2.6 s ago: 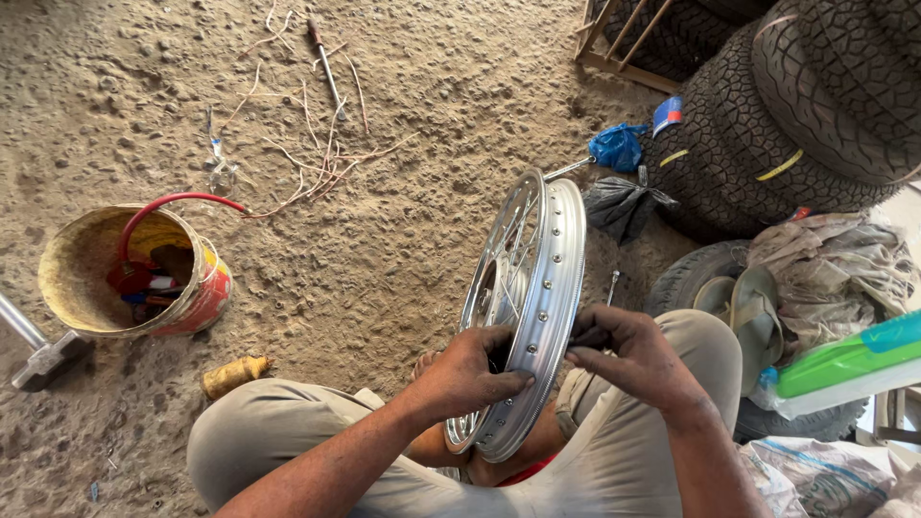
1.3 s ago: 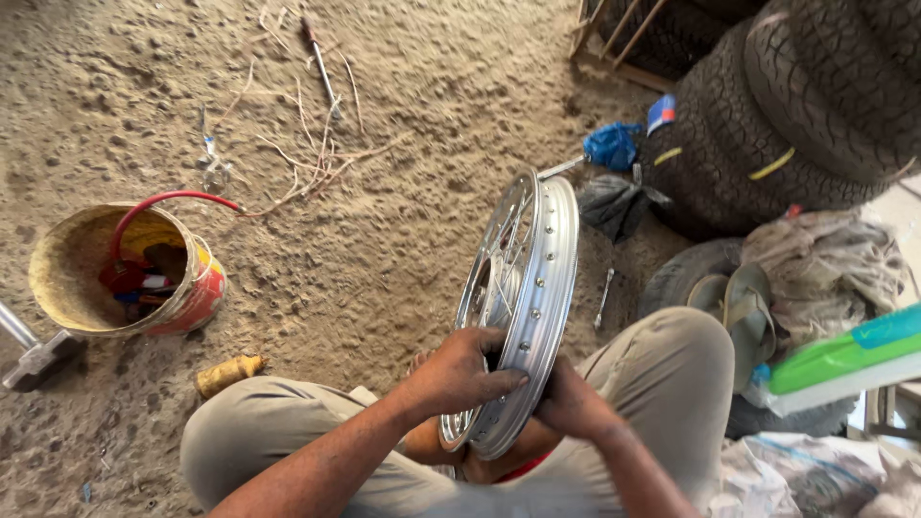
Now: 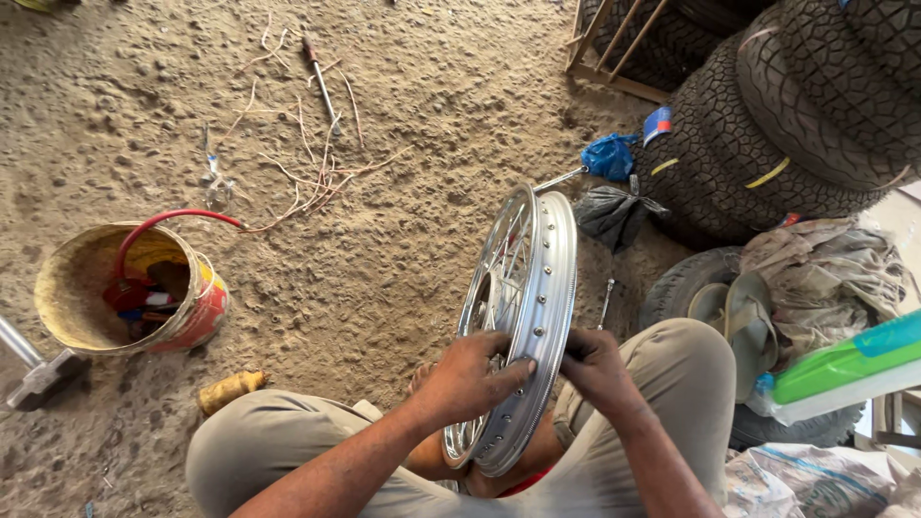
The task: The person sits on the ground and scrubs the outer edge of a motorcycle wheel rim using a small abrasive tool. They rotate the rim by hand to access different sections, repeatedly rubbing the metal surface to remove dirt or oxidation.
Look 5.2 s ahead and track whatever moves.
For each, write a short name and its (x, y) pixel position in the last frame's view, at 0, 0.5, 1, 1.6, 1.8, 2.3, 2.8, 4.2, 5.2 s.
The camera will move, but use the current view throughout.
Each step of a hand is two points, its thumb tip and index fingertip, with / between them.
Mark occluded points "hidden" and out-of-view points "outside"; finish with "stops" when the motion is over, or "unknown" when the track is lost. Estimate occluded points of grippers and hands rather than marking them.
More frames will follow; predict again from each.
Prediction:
silver spoked motorcycle wheel rim: (514, 324) (511, 319) (502, 320) (503, 321) (500, 321) (499, 321) (495, 325) (484, 308) (481, 314)
small flat metal hand tool: (567, 355) hidden hidden hidden (549, 353) (551, 348) hidden (515, 347) (523, 361)
left hand: (528, 368)/(515, 348) (527, 361)/(524, 349) (511, 363)/(517, 346) (511, 356)/(508, 353) (509, 348)/(505, 342) (507, 352)/(500, 349) (505, 353)/(508, 352) (482, 314)/(483, 328) (495, 343)/(488, 326)
right hand: (546, 344)/(537, 338) (560, 311)/(542, 318) (554, 327)/(543, 315) (538, 354)/(528, 371) (553, 341)/(557, 366) (547, 337)/(554, 361) (544, 276)/(529, 295) (519, 335)/(505, 359) (525, 361)/(527, 372)

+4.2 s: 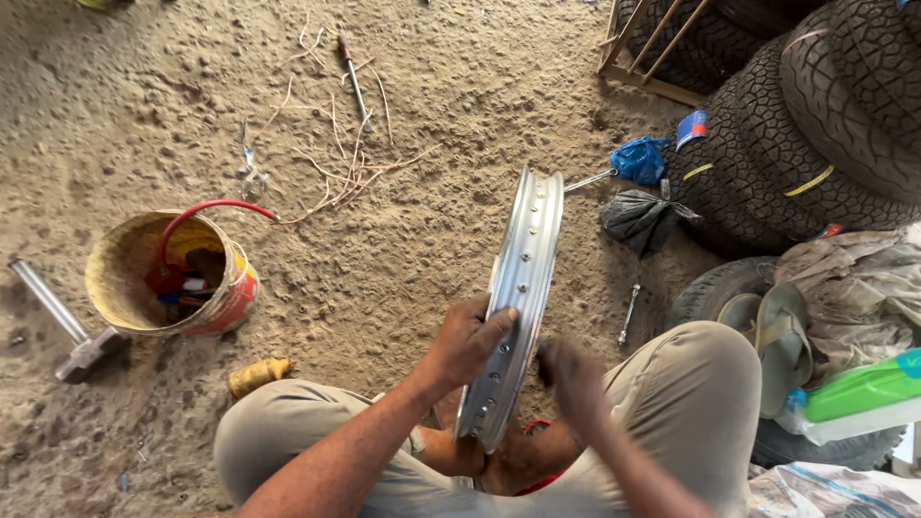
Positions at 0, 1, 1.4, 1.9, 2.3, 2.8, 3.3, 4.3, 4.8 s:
small flat metal hand tool: (541, 347) (549, 361) (550, 355) (551, 347) (561, 332) hidden hidden (575, 314) (568, 299)
left hand: (512, 311)/(511, 325) (524, 340)/(516, 323) (527, 337)/(529, 316) (512, 334)/(521, 332) (525, 333)/(531, 326) (498, 326)/(507, 325) (523, 323)/(523, 303) (528, 322)/(524, 315) (527, 321)/(523, 320)
right hand: (546, 336)/(531, 359) (551, 361)/(552, 373) (559, 263)/(546, 262) (556, 335)/(559, 356) (565, 309)/(562, 334) (488, 419)/(513, 413) (551, 362)/(530, 351) (562, 314)/(571, 314) (558, 309)/(562, 285)

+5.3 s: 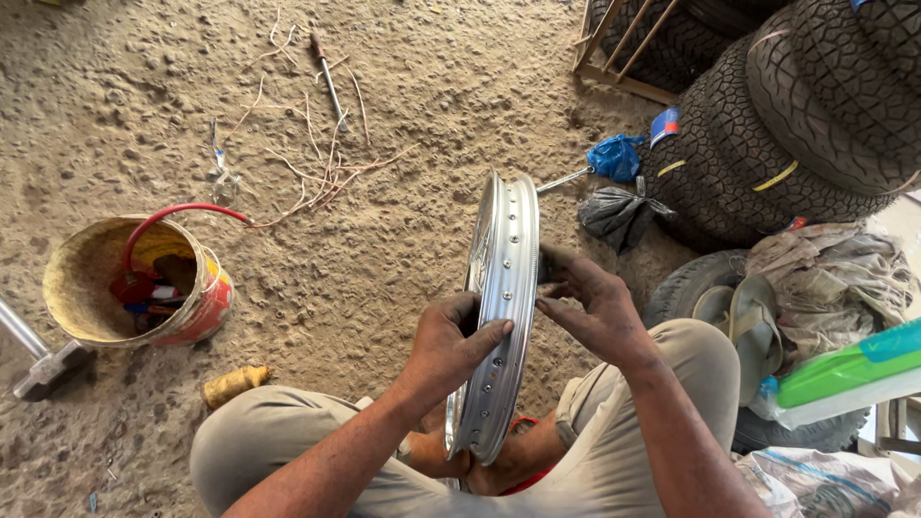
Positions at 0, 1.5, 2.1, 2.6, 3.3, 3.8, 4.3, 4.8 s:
small flat metal hand tool: (547, 286) (550, 337) (556, 344) hidden hidden (540, 353) (540, 337) (540, 321)
left hand: (508, 324)/(504, 320) (512, 374)/(504, 330) (514, 370)/(512, 336) (513, 367)/(519, 341) (515, 365)/(521, 345) (509, 334)/(505, 356) (489, 319)/(483, 310) (503, 330)/(501, 332)
right hand: (545, 308)/(548, 258) (544, 346)/(529, 333) (540, 355)/(537, 336) (527, 387)/(522, 370) (516, 379)/(504, 354) (540, 364)/(544, 372) (505, 331)/(506, 335) (530, 294)/(524, 312)

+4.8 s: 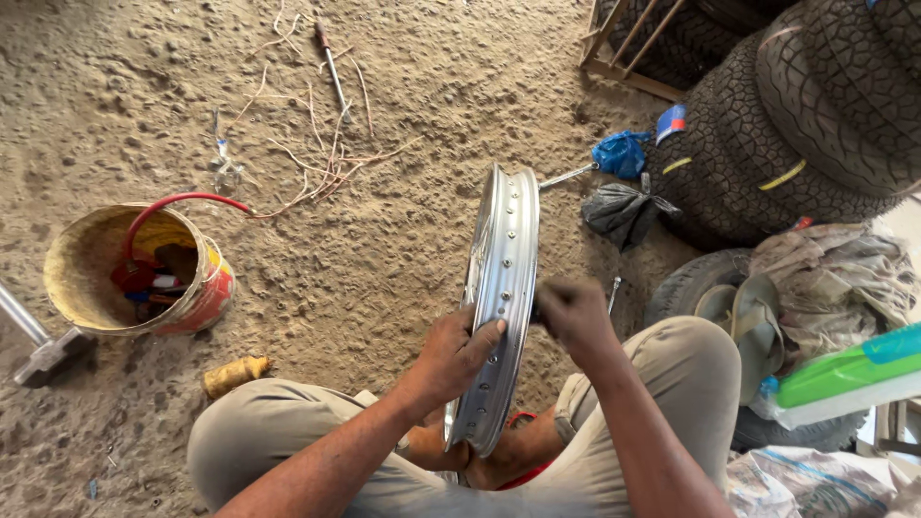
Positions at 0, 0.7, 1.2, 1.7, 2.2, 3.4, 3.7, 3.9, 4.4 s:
small flat metal hand tool: (538, 312) hidden hidden (525, 337) (539, 310) (537, 339) (527, 344) (524, 352) (514, 377)
left hand: (500, 321)/(499, 323) (488, 297)/(495, 318) (509, 324)/(493, 297) (494, 310)/(496, 323) (497, 311)/(507, 304) (487, 313)/(497, 312) (480, 316)/(491, 309) (481, 318)/(491, 321) (488, 312)/(494, 307)
right hand: (529, 285)/(522, 303) (480, 382)/(486, 377) (536, 315)/(524, 325) (531, 334)/(533, 350) (537, 291)/(535, 300) (529, 341)/(545, 349) (492, 390)/(542, 355) (487, 395)/(534, 382) (481, 391)/(508, 395)

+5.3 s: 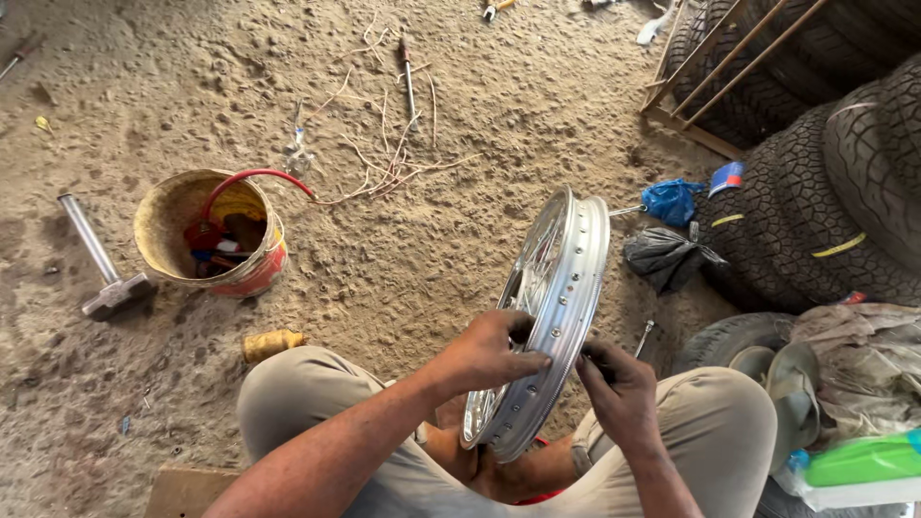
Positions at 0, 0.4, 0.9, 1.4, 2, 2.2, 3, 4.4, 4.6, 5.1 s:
small flat metal hand tool: (578, 357) (595, 344) hidden hidden (589, 368) (583, 370) (560, 374) (554, 380) (565, 360) (570, 357)
left hand: (549, 361)/(547, 342) (543, 358)/(543, 347) (540, 354)/(541, 339) (538, 385)/(540, 342) (532, 386)/(545, 358) (532, 387)/(542, 374) (541, 349)/(549, 339) (545, 324)/(540, 330) (548, 327)/(541, 330) (544, 357)/(532, 303)
right hand: (581, 360)/(576, 349) (573, 355)/(570, 340) (531, 383)/(524, 372) (559, 383)/(561, 372) (568, 378)/(566, 359) (579, 387)/(577, 375) (558, 375)/(555, 378) (549, 377)/(536, 379) (569, 360)/(560, 363) (580, 338)/(576, 338)

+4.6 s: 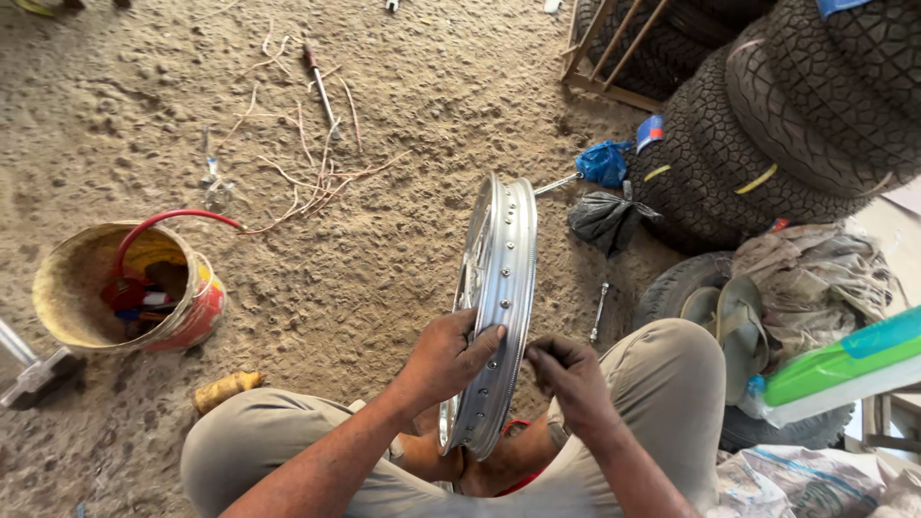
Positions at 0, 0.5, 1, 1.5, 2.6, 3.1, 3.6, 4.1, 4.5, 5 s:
silver spoked motorcycle wheel rim: (492, 314) (500, 312) (507, 293) (504, 293) (486, 323) (501, 316) (499, 322) (490, 308) (476, 310) (472, 315)
small flat metal hand tool: (530, 353) (532, 350) (536, 347) (541, 335) hidden (540, 366) (548, 332) (529, 291) (495, 332) (474, 373)
left hand: (501, 329)/(497, 332) (502, 360)/(483, 307) (502, 352)/(502, 353) (491, 347)/(492, 341) (489, 335)/(494, 330) (500, 345)/(479, 310) (506, 340)/(493, 319) (491, 332)/(488, 321) (467, 328)/(464, 328) (445, 362)/(440, 354)
right hand: (534, 352)/(525, 356) (538, 329)/(535, 330) (540, 346)/(541, 334) (548, 328)/(551, 321) (487, 404)/(484, 409) (543, 365)/(533, 352) (549, 338)/(542, 328) (524, 306)/(524, 280) (495, 342)/(498, 342) (473, 378)/(470, 378)

